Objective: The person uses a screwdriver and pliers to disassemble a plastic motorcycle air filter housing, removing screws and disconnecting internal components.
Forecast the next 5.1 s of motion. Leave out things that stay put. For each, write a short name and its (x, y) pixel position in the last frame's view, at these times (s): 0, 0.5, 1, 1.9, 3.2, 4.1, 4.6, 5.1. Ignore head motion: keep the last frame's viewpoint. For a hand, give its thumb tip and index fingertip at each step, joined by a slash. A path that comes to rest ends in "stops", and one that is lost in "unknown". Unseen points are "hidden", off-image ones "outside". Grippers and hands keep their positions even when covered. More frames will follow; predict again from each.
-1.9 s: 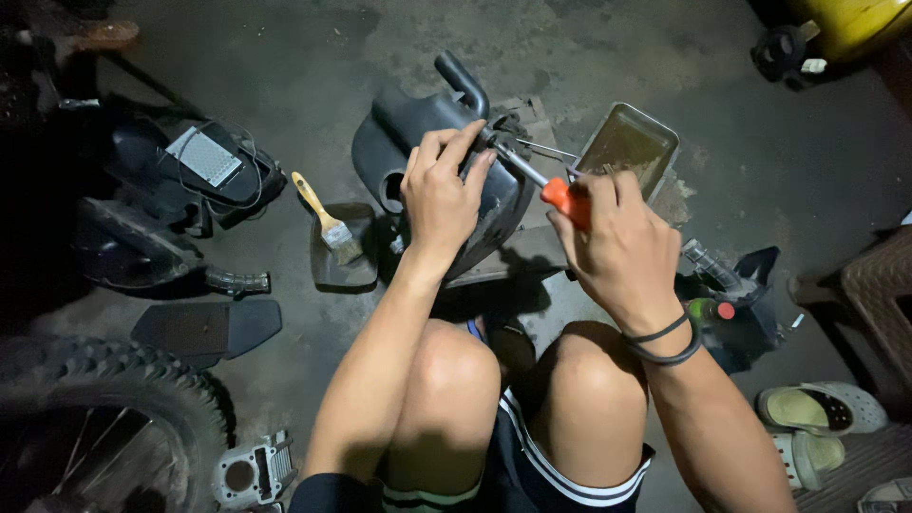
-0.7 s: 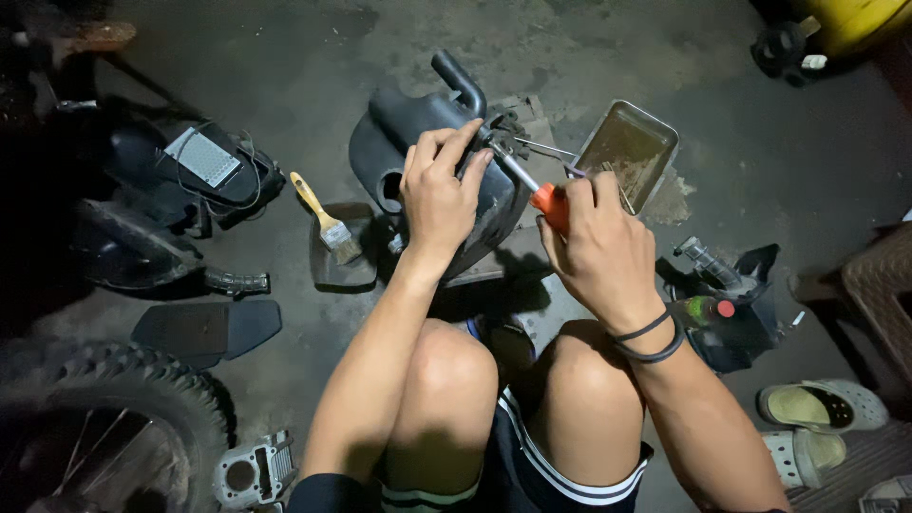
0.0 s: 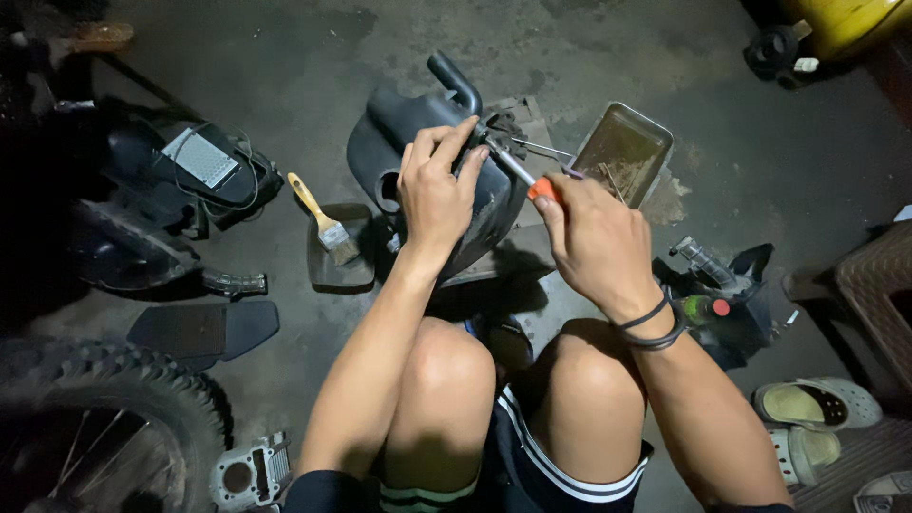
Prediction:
black plastic air filter housing: (422, 160) (421, 162) (429, 165) (471, 183) (437, 186) (462, 187) (451, 205) (446, 191)
orange-handled screwdriver: (537, 185) (540, 187) (577, 200) (544, 217) (501, 149) (498, 137) (454, 143) (538, 176)
left hand: (485, 150)/(474, 119) (485, 146)/(477, 120) (496, 143)/(474, 117) (385, 174)/(378, 160) (441, 181)/(414, 180) (452, 183)/(440, 154) (423, 191)/(423, 171) (412, 202)/(410, 182)
right hand: (541, 201)/(548, 179) (552, 195)/(540, 187) (554, 232)/(561, 226) (535, 225)/(533, 232) (480, 164)/(484, 155) (475, 162)/(491, 153) (433, 178)/(460, 165) (501, 179)/(514, 192)

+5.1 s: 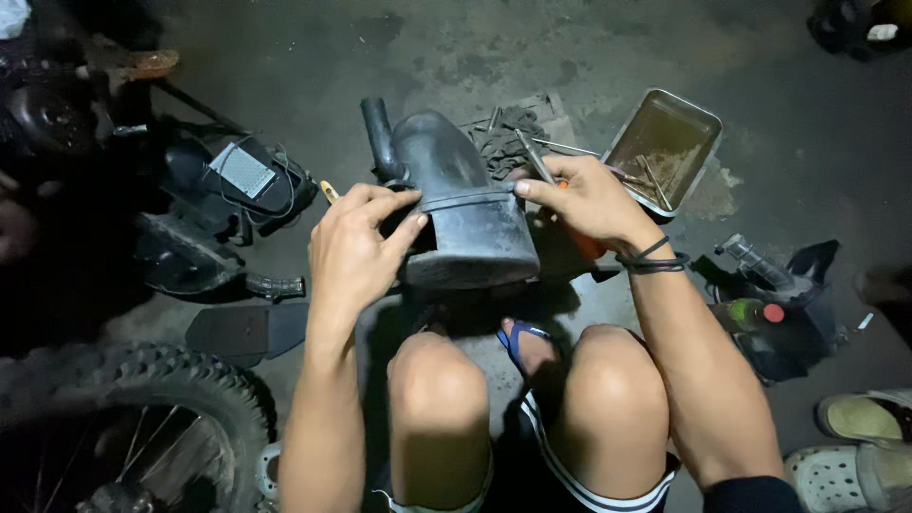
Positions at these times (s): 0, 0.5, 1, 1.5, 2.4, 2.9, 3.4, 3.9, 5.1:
black plastic air filter housing: (456, 202) (449, 199) (437, 200) (428, 208) (429, 186) (433, 187) (425, 190) stops
orange-handled screwdriver: (553, 182) (551, 190) (529, 179) (507, 180) (562, 178) (556, 210) (569, 178) (544, 192) (534, 187)
left hand: (419, 216)/(418, 196) (414, 208)/(412, 196) (395, 211)/(396, 199) (373, 211)/(377, 193) (539, 272)/(516, 190) (537, 273)/(514, 189) (527, 268)/(494, 184) (523, 266)/(493, 183) (522, 271)/(493, 192)
right hand: (513, 187)/(528, 200) (513, 200)/(511, 190) (493, 201)/(489, 181) (480, 199)/(504, 193) (519, 198)/(534, 188) (560, 228)/(559, 217) (532, 201)/(567, 195) (514, 201)/(530, 197) (513, 197)/(504, 168)

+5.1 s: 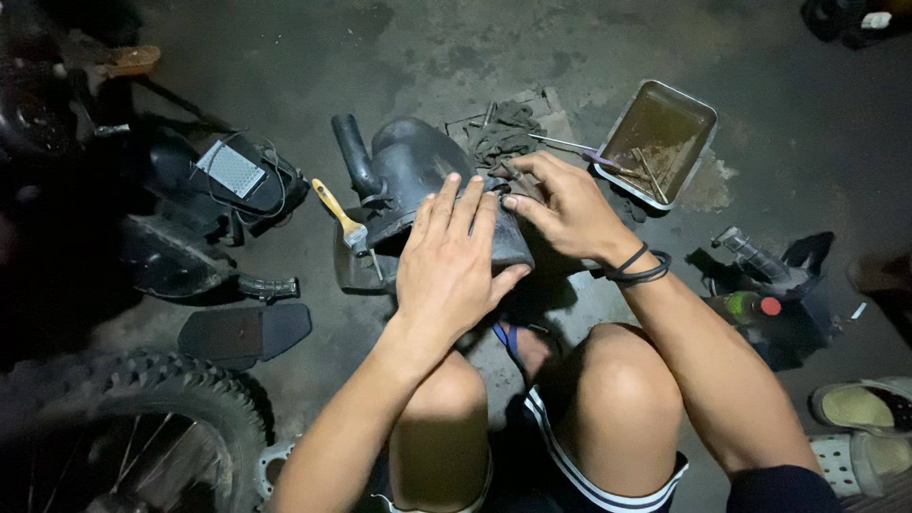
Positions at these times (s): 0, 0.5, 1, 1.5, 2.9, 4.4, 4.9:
black plastic air filter housing: (419, 194) (434, 190) (400, 199) (392, 205) (467, 205) (455, 208) (452, 209)
orange-handled screwdriver: (533, 188) (525, 189) (459, 191) (463, 195) (572, 215) (568, 214) (560, 217)
left hand: (522, 275)/(491, 195) (485, 277)/(435, 202) (439, 268)/(381, 199) (443, 289)/(384, 207) (544, 301)/(497, 248) (490, 278)/(468, 245) (462, 275)/(457, 256)
right hand: (511, 199)/(502, 169) (506, 198)/(503, 168) (441, 200)/(437, 171) (442, 204)/(456, 192) (550, 229)/(546, 211) (553, 229)/(550, 211) (547, 235)/(544, 218)

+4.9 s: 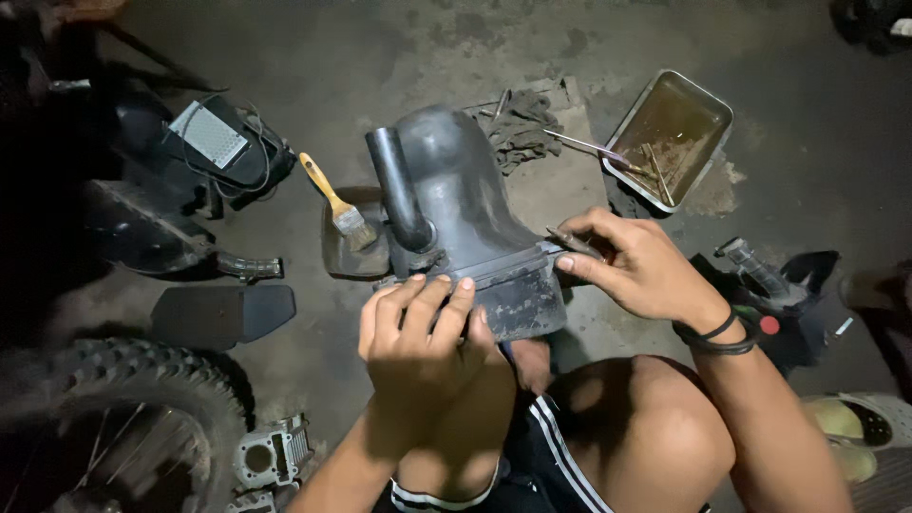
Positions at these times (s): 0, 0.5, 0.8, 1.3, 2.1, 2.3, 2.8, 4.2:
orange-handled screwdriver: (579, 244) (577, 239) (579, 239) (572, 238) (564, 231) (562, 230) (589, 217) (584, 323)
left hand: (470, 309)/(467, 287) (462, 310)/(469, 281) (464, 292)/(462, 293) (453, 304)/(450, 291) (442, 294)/(437, 265) (426, 287)/(439, 278) (406, 290)/(433, 269) (429, 293)/(456, 266)
right hand: (564, 263)/(560, 241) (563, 252)/(560, 228) (566, 257)/(563, 231) (554, 250)/(556, 223) (537, 252)/(537, 219) (532, 252)/(533, 220) (555, 237)/(572, 188) (588, 353)/(594, 308)

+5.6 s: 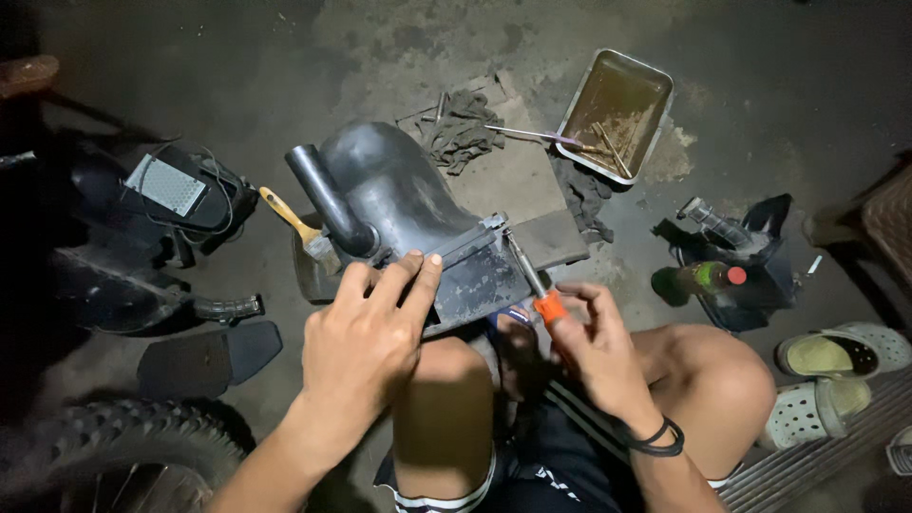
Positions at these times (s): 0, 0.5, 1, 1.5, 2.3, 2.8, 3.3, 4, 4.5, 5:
right hand: (557, 320)/(558, 290) (539, 326)/(570, 293) (545, 319)/(572, 293) (554, 309)/(576, 283) (542, 315)/(576, 285) (542, 312)/(571, 285) (552, 312)/(577, 289) (576, 302)/(554, 283) (566, 320)/(576, 293) (538, 334)/(577, 299)

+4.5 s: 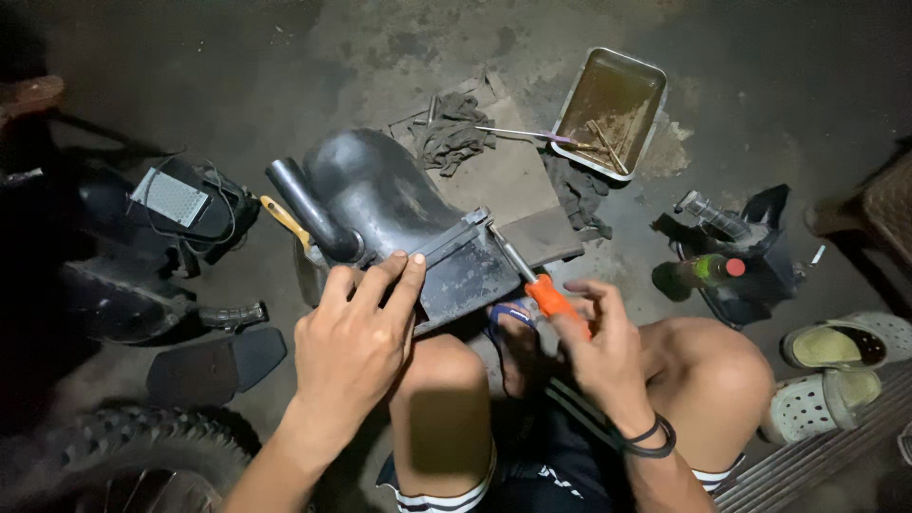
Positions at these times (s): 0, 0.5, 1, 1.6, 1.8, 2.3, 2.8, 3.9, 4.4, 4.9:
black plastic air filter housing: (392, 228) (394, 227) (394, 226) (396, 226) (396, 227) (404, 232) (405, 245) (385, 251) stops
orange-handled screwdriver: (536, 285) (532, 284) (533, 282) (538, 281) (534, 285) (532, 282) (537, 282) (518, 270) (526, 268) (526, 276)
left hand: (399, 281)/(415, 257) (400, 282)/(416, 254) (405, 290)/(417, 255) (407, 278)/(418, 254) (413, 289)/(420, 256) (406, 296)/(420, 270) (405, 301)/(418, 270) (387, 295)/(398, 270) (387, 291)/(402, 275) (391, 294)/(404, 276)
right hand: (558, 317)/(568, 290) (530, 332)/(568, 296) (538, 323)/(565, 289) (556, 333)/(572, 291) (575, 316)/(561, 283) (570, 304)/(546, 286) (570, 312)/(556, 282) (545, 300)/(535, 268) (566, 286)/(546, 283) (556, 286)/(535, 276)

